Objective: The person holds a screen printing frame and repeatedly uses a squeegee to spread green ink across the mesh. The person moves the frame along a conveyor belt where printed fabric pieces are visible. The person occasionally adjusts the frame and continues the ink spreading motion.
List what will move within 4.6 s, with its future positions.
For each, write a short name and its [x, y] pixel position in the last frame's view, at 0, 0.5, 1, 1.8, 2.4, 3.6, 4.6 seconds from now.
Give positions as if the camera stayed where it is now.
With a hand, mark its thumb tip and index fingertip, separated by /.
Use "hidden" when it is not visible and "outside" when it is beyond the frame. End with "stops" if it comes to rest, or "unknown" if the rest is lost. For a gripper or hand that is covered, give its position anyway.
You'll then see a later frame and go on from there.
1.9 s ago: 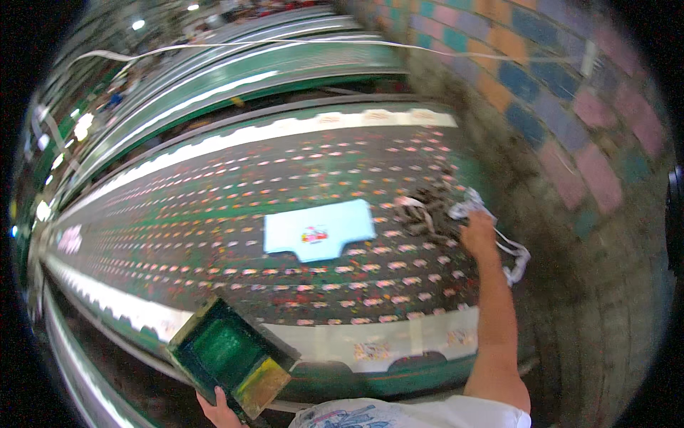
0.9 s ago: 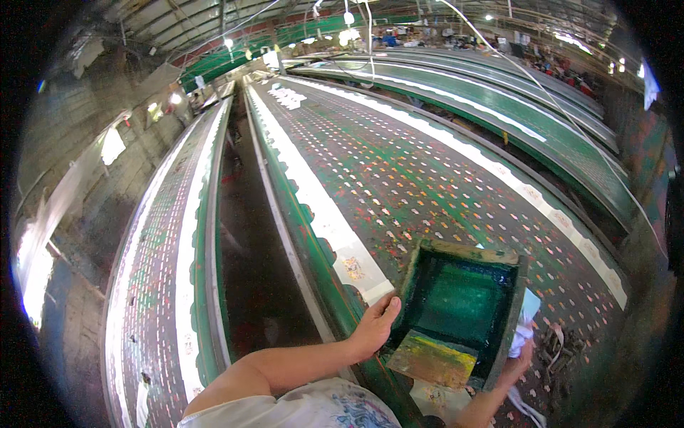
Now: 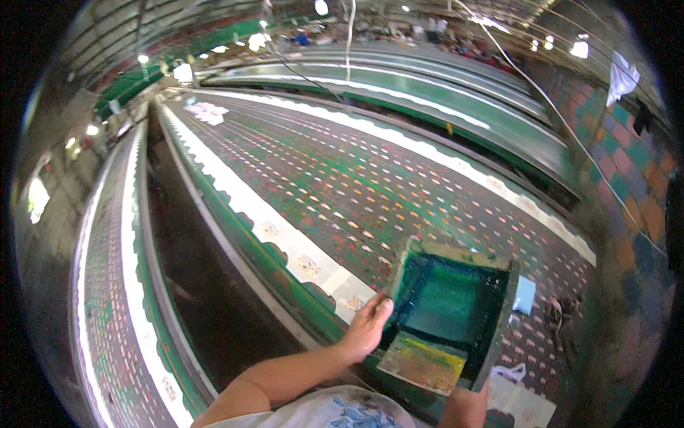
wooden screen printing frame with green ink: [449, 312] [402, 288] [417, 297] [406, 299] [280, 292] [237, 217] [199, 212]
yellow-stained wooden squeegee: [422, 364] [367, 334] [373, 332] [377, 346] [274, 336] [230, 257] [198, 239]
white stringy rag: [509, 372] [471, 337] [471, 336] [472, 335] [459, 335] hidden [263, 189]
left hand: [388, 302]/[389, 291] [342, 267]/[352, 259] [362, 267]/[372, 260] [351, 275]/[357, 269] [233, 297]/[233, 298] [202, 231]/[212, 228] [172, 223]/[179, 224]
right hand: [499, 337]/[482, 318] [445, 308]/[422, 284] [464, 306]/[442, 279] [444, 311]/[411, 289] [452, 342]/[469, 327] [278, 213]/[274, 207] [244, 166]/[238, 166]

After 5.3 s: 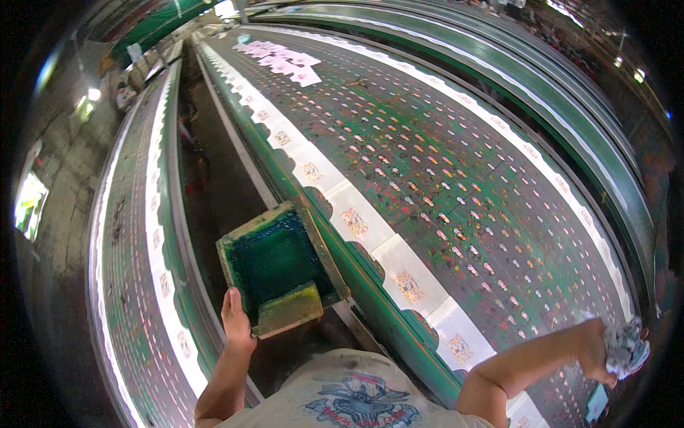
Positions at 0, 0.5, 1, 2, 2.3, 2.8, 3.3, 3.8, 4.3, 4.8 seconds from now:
wooden screen printing frame with green ink: [280, 267] [243, 190] [278, 184] [327, 138] [315, 179] [311, 186] stops
yellow-stained wooden squeegee: [289, 310] [248, 230] [273, 229] [293, 159] [287, 196] [283, 203] [283, 201] [287, 195] [330, 169] [296, 184]
white stringy rag: [625, 348] [446, 163] stops
left hand: [232, 288]/[239, 287] [201, 204]/[210, 206] [233, 184]/[239, 181] [300, 128]/[310, 106] [293, 168]/[302, 158] [291, 175]/[294, 169] [292, 174]/[293, 170] stops
right hand: [621, 372]/[644, 339] [441, 164]/[439, 156] [331, 206]/[335, 196] [332, 185]/[353, 181] [318, 211]/[333, 212] [316, 222]/[327, 221] [273, 206]/[281, 190] [283, 197]/[288, 187] [329, 175]/[331, 165] [293, 192]/[298, 180]

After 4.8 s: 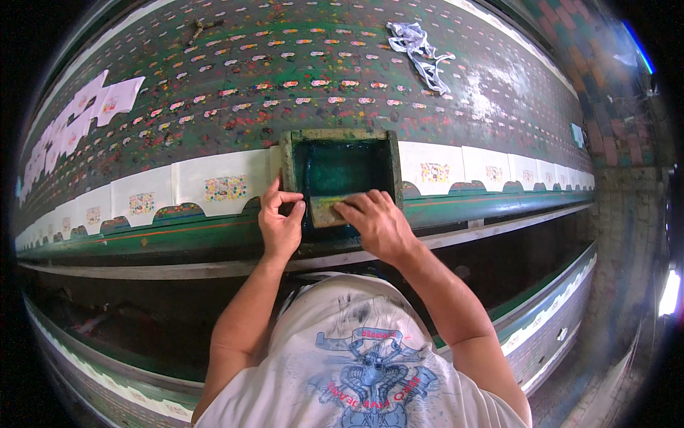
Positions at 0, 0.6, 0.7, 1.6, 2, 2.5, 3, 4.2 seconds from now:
wooden screen printing frame with green ink: [342, 187] [338, 190] [348, 186] [436, 185] [421, 182] [430, 183] [431, 182] [490, 180]
yellow-stained wooden squeegee: [341, 210] [344, 242] [353, 243] [450, 227] [442, 225] [438, 152] [442, 209] [495, 214]
left hand: [299, 204]/[297, 198] [286, 214]/[288, 193] [294, 211]/[297, 195] [386, 205]/[387, 196] [385, 200]/[386, 195] [390, 192]/[388, 176] [389, 190]/[387, 172] [459, 196]/[463, 185]
right hand: [357, 222]/[340, 204] [382, 242]/[387, 221] [397, 241]/[401, 222] [476, 232]/[479, 221] [445, 236]/[436, 221] [453, 158]/[437, 145] [450, 220]/[437, 203] [515, 215]/[517, 205]

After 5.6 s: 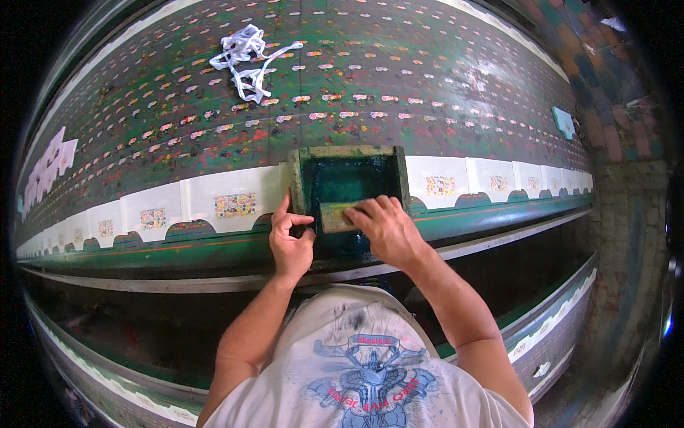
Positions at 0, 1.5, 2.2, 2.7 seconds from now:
wooden screen printing frame with green ink: [349, 203] [429, 196] [434, 195] [439, 196]
yellow-stained wooden squeegee: [349, 216] [461, 234] [447, 177] [448, 215]
left hand: [308, 230]/[310, 222] [396, 218]/[397, 213] [397, 219]/[398, 206] [399, 209]/[399, 197]
right hand: [364, 227]/[351, 210] [474, 245]/[478, 231] [462, 180]/[450, 171] [460, 225]/[446, 210]

